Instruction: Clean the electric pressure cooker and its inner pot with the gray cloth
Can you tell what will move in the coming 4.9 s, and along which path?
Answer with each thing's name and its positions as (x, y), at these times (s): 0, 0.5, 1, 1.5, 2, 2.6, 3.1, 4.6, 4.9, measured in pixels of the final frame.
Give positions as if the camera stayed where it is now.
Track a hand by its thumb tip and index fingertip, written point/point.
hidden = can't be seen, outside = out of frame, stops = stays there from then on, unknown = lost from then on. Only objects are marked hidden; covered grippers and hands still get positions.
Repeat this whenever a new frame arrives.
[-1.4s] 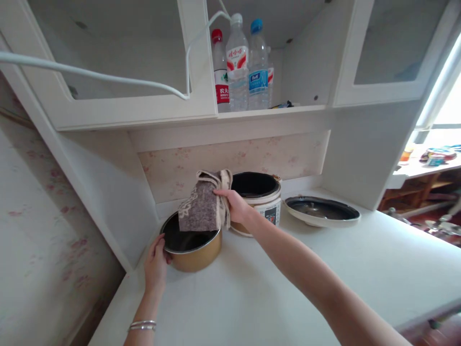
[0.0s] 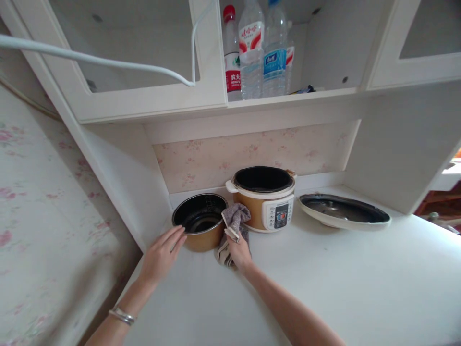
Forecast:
left hand: (185, 240)/(187, 228) (197, 236)/(199, 229) (192, 228)/(194, 225) (186, 225)/(189, 221) (185, 225)/(188, 217) (181, 228)/(184, 219) (190, 237)/(196, 227) (182, 225)/(186, 217) (197, 230)/(199, 225)

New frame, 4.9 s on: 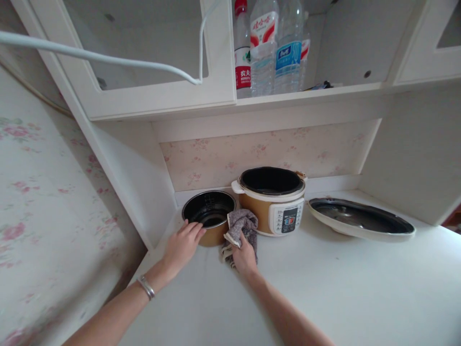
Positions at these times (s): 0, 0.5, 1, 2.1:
gray patterned cloth: (241, 232) (241, 231) (242, 230) (228, 238)
left hand: (201, 231)/(203, 225) (197, 226)/(198, 223) (185, 219)/(190, 215) (199, 225)/(197, 226)
right hand: (235, 242)/(235, 227) (235, 243)/(234, 228) (235, 243)/(235, 229) (225, 255)/(222, 232)

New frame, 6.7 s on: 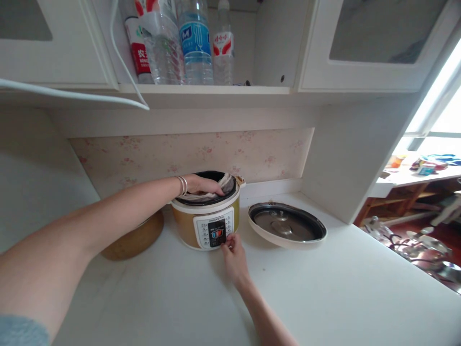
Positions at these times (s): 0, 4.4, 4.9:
left hand: (224, 196)/(224, 198) (212, 203)/(218, 201) unknown

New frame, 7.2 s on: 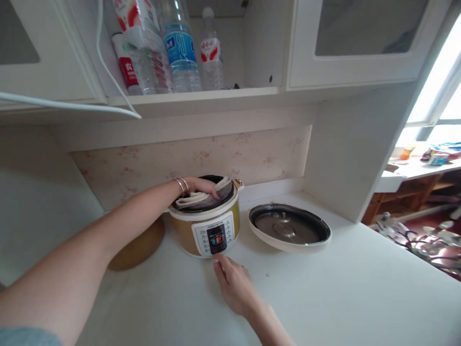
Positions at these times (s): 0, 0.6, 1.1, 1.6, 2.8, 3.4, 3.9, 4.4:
gray patterned cloth: (207, 196) (203, 177) hidden hidden outside stops
gold inner pot with black interior: (138, 247) (138, 247) (138, 247) (138, 247) (123, 237) (82, 213) (160, 175) (197, 185)
left hand: (218, 196)/(219, 192) (202, 170)/(203, 167) unknown
right hand: (217, 265)/(210, 262) (221, 264)/(215, 261) (222, 265)/(218, 270) (220, 267)/(218, 269) (130, 230)/(145, 217) (105, 221)/(125, 199) unknown

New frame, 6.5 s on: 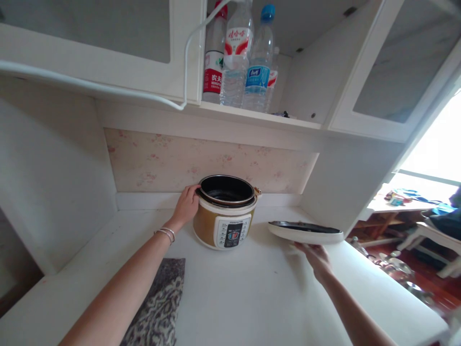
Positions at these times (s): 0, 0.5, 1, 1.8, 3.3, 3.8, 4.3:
gray patterned cloth: (160, 306) (160, 306) (160, 306) (160, 306) (166, 284) (190, 300) (315, 223)
round white-rimmed cooker lid: hidden hidden (298, 209) (228, 188) stops
left hand: (194, 194)/(201, 186) (194, 195)/(200, 186) (193, 194)/(199, 185) (191, 193)/(190, 182) (190, 192)/(195, 184) stops

